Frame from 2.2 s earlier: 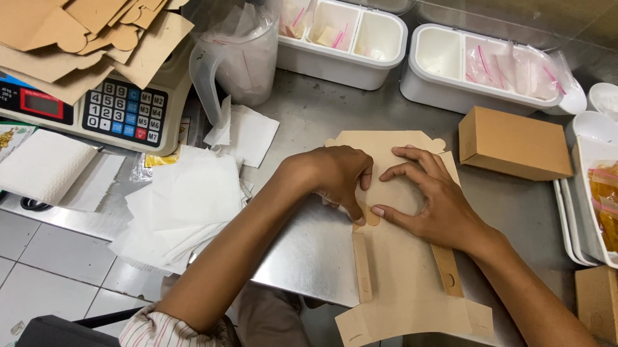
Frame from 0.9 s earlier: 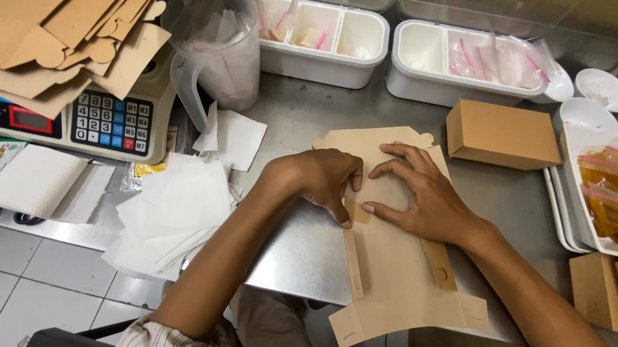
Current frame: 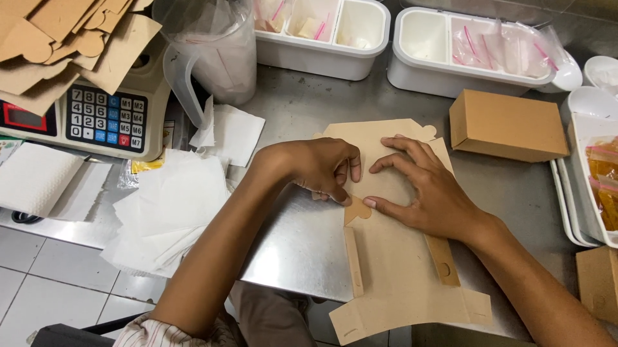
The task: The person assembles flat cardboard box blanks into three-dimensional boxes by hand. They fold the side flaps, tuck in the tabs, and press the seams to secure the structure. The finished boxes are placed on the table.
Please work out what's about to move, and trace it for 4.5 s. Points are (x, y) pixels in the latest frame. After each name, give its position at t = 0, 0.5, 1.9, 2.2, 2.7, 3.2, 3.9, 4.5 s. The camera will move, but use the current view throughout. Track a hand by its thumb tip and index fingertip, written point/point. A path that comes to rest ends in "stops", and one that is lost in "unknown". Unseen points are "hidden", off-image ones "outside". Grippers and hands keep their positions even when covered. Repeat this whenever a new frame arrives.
brown cardboard box blank: (394, 215) (393, 215) (408, 169) (435, 110) (388, 143) (353, 197) stops
left hand: (343, 204)/(349, 186) (346, 219)/(352, 184) (372, 98)/(367, 90) (363, 73)/(347, 78) (336, 83)/(325, 60) (327, 140)/(301, 123) (334, 140)/(348, 107) (397, 202)/(405, 150)
right hand: (372, 205)/(371, 174) (372, 204)/(371, 173) (461, 204)/(418, 167) (415, 184)/(413, 163) (467, 132)/(453, 140) (405, 190)/(429, 214) (405, 196)/(433, 214) (406, 184)/(402, 200)

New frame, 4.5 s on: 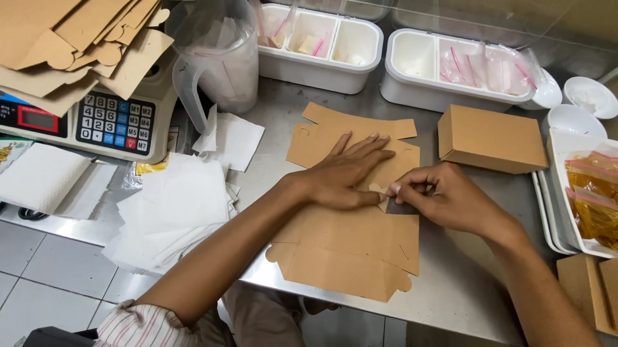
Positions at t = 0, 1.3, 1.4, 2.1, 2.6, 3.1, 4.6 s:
left hand: (385, 204)/(394, 156) (376, 196)/(391, 156) stops
right hand: (395, 188)/(390, 203) (391, 193)/(395, 188) (395, 189)/(395, 186) (397, 184)/(394, 185) (399, 188)/(395, 179) (388, 210)/(393, 180) (381, 188)/(372, 176)

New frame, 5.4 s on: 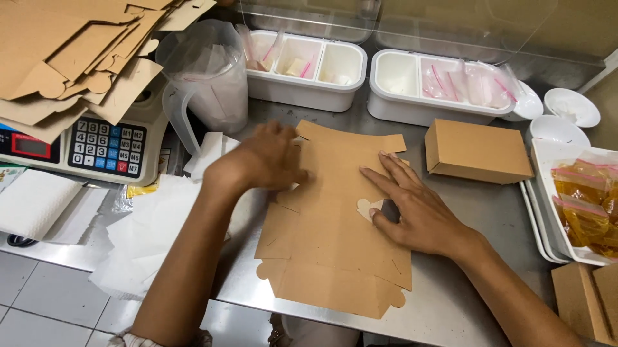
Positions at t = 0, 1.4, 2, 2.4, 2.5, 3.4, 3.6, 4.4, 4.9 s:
brown cardboard box blank: (338, 212) (352, 217) stops
left hand: (314, 181)/(293, 145) (330, 213)/(343, 205) (329, 206)/(343, 194) (309, 206)/(319, 183) (309, 210)/(319, 183) (309, 215)/(317, 182) (308, 207)/(320, 182) (316, 219)/(321, 182) (313, 207)/(322, 183)
right hand: (376, 216)/(363, 174) (368, 208)/(355, 213) (355, 221)/(334, 211) (358, 218)/(333, 208) stops

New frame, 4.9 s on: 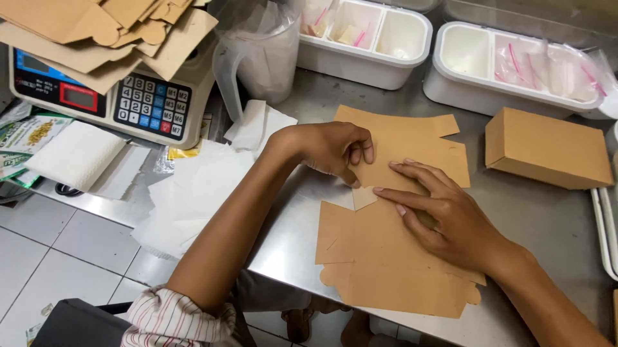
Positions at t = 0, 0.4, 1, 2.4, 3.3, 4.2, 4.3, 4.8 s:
brown cardboard box blank: (397, 203) (398, 205) (396, 206) (436, 117) (383, 177) stops
left hand: (354, 189)/(366, 165) (354, 186)/(367, 164) (357, 202)/(366, 166) (376, 65)/(365, 60) (342, 144)/(339, 143) (345, 150)/(344, 146) (346, 152)/(344, 146) (365, 150)/(365, 133)
right hand: (402, 208)/(375, 192) (403, 209)/(376, 194) (402, 210)/(375, 194) (496, 156)/(491, 158) (459, 159)/(444, 170) (426, 179)/(430, 171) (425, 179)/(429, 171) (445, 161)/(443, 161)

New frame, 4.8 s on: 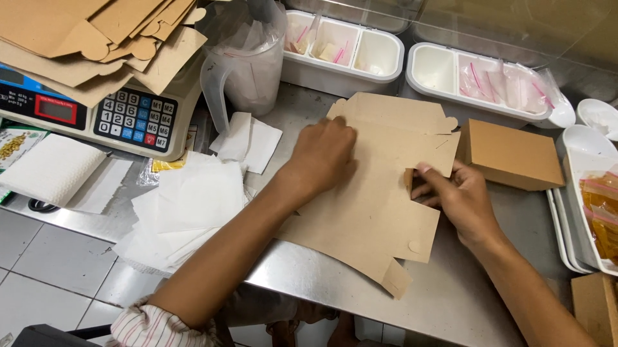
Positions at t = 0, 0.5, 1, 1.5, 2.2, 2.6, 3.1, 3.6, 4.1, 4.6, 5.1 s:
brown cardboard box blank: (369, 183) (363, 201) (361, 197) (355, 203) (337, 209) stops
left hand: (350, 158)/(349, 142) (393, 198)/(401, 164) (409, 198)/(406, 171) (394, 184)/(397, 163) (384, 190)/(399, 176) (393, 182)/(396, 155) (391, 172)/(395, 151) stops
right hand: (422, 166)/(420, 167) (421, 180)/(429, 190) (418, 169)/(407, 181) (413, 165)/(407, 161) (404, 176)/(395, 166) (412, 175)/(400, 148) (387, 208)/(401, 147) (398, 183)/(401, 145) (417, 176)/(402, 151) (396, 199)/(398, 154) (400, 193)/(396, 151)

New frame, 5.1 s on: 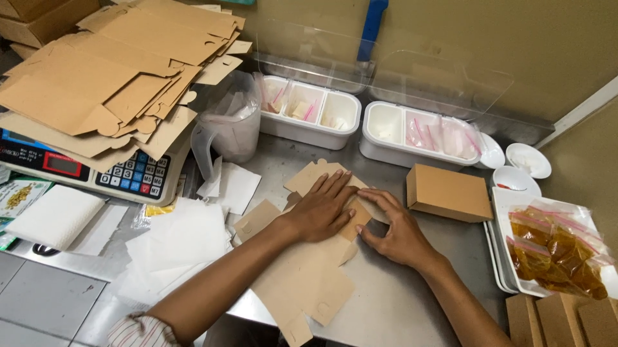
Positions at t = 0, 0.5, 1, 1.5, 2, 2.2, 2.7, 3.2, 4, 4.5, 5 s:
brown cardboard box blank: (311, 239) (311, 238) (309, 237) (308, 240) (308, 239) (305, 240) (306, 239) (347, 273) (333, 265) (329, 264) (324, 253)
left hand: (354, 210)/(357, 191) (354, 210)/(357, 192) (352, 210)/(359, 189) (352, 210)/(359, 189) (355, 214)/(358, 179) (355, 215)/(358, 180) (352, 217)/(352, 194) (355, 313)/(352, 287) (349, 299)/(343, 270) (341, 294)/(362, 262) (345, 313)/(349, 269)
right hand: (359, 227)/(355, 192) (367, 214)/(357, 194) (351, 238)/(356, 194) (365, 216)/(357, 195) (370, 216)/(354, 202) (371, 215)/(354, 203) (358, 238)/(355, 212) (408, 326)/(407, 293) (396, 290)/(411, 272) (369, 323)/(372, 307) (367, 321)/(359, 305)

